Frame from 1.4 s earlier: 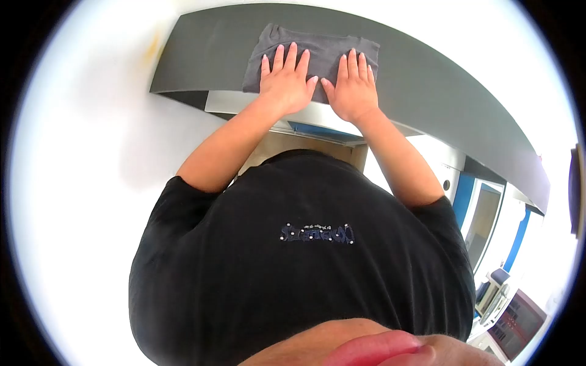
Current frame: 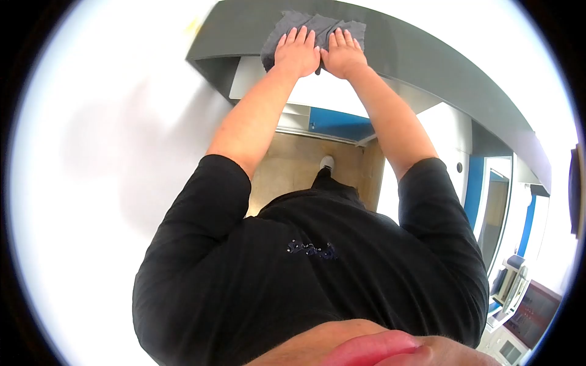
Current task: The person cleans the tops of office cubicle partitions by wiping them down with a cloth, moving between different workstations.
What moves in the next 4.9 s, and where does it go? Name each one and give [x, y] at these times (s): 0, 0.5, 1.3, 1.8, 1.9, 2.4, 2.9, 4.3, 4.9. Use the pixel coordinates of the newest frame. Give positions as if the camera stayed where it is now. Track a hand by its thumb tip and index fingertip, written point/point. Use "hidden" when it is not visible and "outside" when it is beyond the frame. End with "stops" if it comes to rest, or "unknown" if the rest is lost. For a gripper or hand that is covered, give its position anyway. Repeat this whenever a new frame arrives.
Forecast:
gray cleaning cloth: [317, 38] [259, 38] [236, 12] [227, 25] [228, 29] [280, 33] [271, 12] [399, 42] [325, 25]
left hand: [317, 48]/[311, 31] [259, 37]/[251, 25] [232, 9]/[226, 0] [225, 27]/[216, 17] [226, 31]/[216, 22] [286, 33]/[274, 19] [274, 7]/outside [395, 45]/[400, 32] [320, 33]/[315, 17]

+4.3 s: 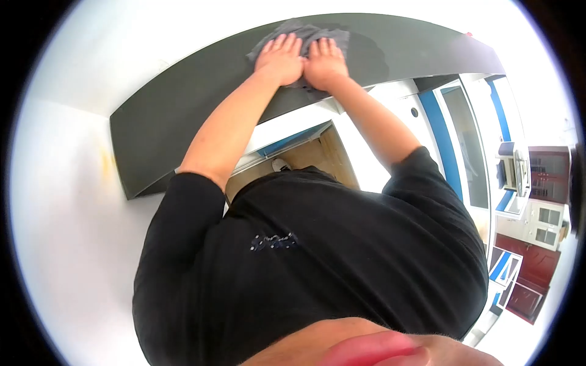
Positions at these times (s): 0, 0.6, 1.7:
gray cleaning cloth: [303, 49] [221, 86] [452, 57]
left hand: [301, 57]/[298, 38] [222, 99]/[207, 81] [457, 58]/[454, 48]
right hand: [303, 58]/[315, 40] [226, 102]/[226, 76] [452, 58]/[460, 59]

